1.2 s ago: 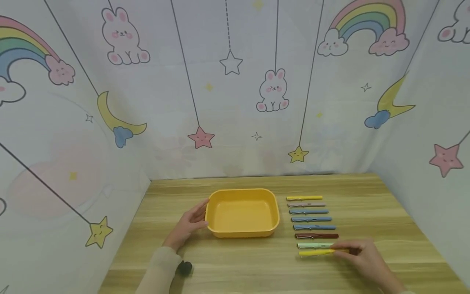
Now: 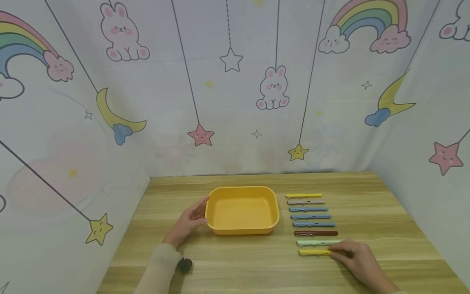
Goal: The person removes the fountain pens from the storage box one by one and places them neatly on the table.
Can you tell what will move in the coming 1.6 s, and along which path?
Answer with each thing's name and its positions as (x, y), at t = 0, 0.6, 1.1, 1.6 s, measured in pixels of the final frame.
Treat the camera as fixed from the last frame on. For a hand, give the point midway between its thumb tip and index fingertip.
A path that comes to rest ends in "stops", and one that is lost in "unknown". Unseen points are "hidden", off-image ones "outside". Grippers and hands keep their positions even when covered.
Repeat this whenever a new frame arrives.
right hand: (323, 250) (324, 247) (326, 222) (338, 200)

